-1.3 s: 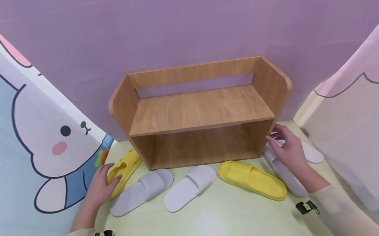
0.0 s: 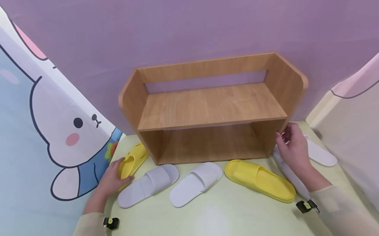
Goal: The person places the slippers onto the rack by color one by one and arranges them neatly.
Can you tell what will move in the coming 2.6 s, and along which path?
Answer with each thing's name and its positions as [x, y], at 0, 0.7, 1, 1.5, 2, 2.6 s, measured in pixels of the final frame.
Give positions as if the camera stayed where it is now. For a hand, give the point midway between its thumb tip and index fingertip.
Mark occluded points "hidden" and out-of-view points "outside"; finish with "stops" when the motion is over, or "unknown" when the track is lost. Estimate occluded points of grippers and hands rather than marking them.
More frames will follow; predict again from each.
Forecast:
yellow slipper: [132, 164] [132, 162] [130, 158] [124, 150] [113, 135] [103, 127]
left hand: [128, 167] [127, 167] [124, 163] [118, 153] [108, 146] [99, 140]

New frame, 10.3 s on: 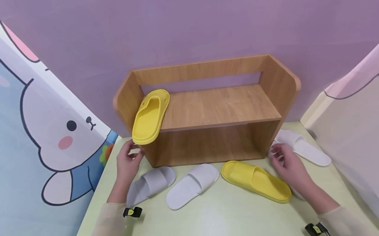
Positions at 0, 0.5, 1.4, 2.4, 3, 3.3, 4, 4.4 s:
yellow slipper: [256, 181] [256, 181] [255, 180] [252, 172] [243, 165] [237, 153] [222, 120] [210, 109]
right hand: [270, 154] [265, 168] [257, 182] [256, 174] [250, 168] [247, 157] [232, 124] [218, 113]

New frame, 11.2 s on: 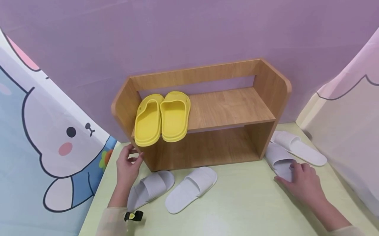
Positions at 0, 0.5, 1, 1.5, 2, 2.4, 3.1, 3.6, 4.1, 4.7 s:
gray slipper: [287, 168] [287, 168] [286, 167] [289, 159] [293, 145] [304, 138] [290, 136] [266, 127] [251, 115] [242, 109]
right hand: [284, 175] [288, 175] [289, 173] [291, 167] [294, 160] [301, 152] [291, 150] [270, 140] [257, 127] [248, 116]

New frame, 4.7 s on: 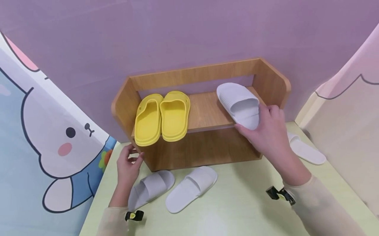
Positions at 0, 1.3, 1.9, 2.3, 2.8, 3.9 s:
right hand: [248, 115] [244, 109] [244, 111] [245, 109] [254, 100] [281, 128]

